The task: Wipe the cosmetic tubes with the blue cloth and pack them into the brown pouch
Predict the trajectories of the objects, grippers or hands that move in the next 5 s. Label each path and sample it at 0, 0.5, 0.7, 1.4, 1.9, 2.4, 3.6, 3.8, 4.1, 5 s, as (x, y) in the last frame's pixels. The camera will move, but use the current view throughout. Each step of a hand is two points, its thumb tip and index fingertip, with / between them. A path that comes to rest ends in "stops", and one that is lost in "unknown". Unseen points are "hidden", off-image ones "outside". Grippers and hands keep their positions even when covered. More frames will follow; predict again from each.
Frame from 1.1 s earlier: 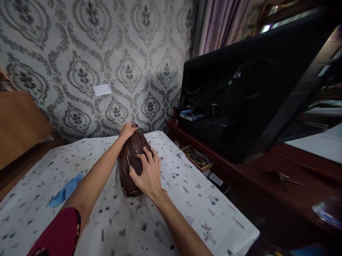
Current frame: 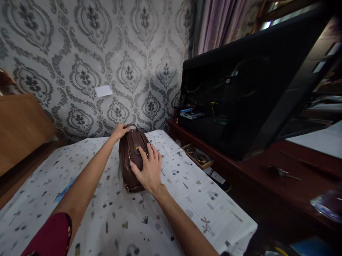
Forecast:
left hand: (131, 128)/(129, 131) (126, 129)/(125, 131) (126, 128)/(126, 132) (138, 130)/(136, 131) (139, 129)/(136, 131) (132, 129)/(130, 130) (137, 135)/(138, 132) (139, 135)/(140, 133) (139, 131)/(138, 135) (131, 137)/(130, 135)

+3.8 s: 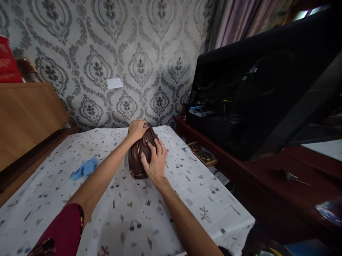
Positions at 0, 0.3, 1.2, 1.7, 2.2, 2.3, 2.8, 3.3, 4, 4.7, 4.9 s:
left hand: (148, 127)/(148, 126) (147, 124)/(146, 128) (139, 129)/(139, 127) (135, 125)/(134, 128) (136, 128)/(135, 131) (137, 129)/(137, 129) (149, 127)/(148, 130) (152, 128)/(148, 132) (136, 130)/(135, 132) (139, 132)/(134, 137) (139, 132)/(135, 137)

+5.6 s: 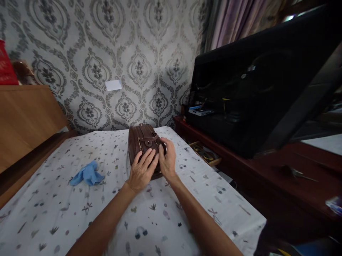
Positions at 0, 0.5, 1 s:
right hand: (161, 144)/(158, 139) (155, 126)/(154, 130) (155, 126)/(154, 131)

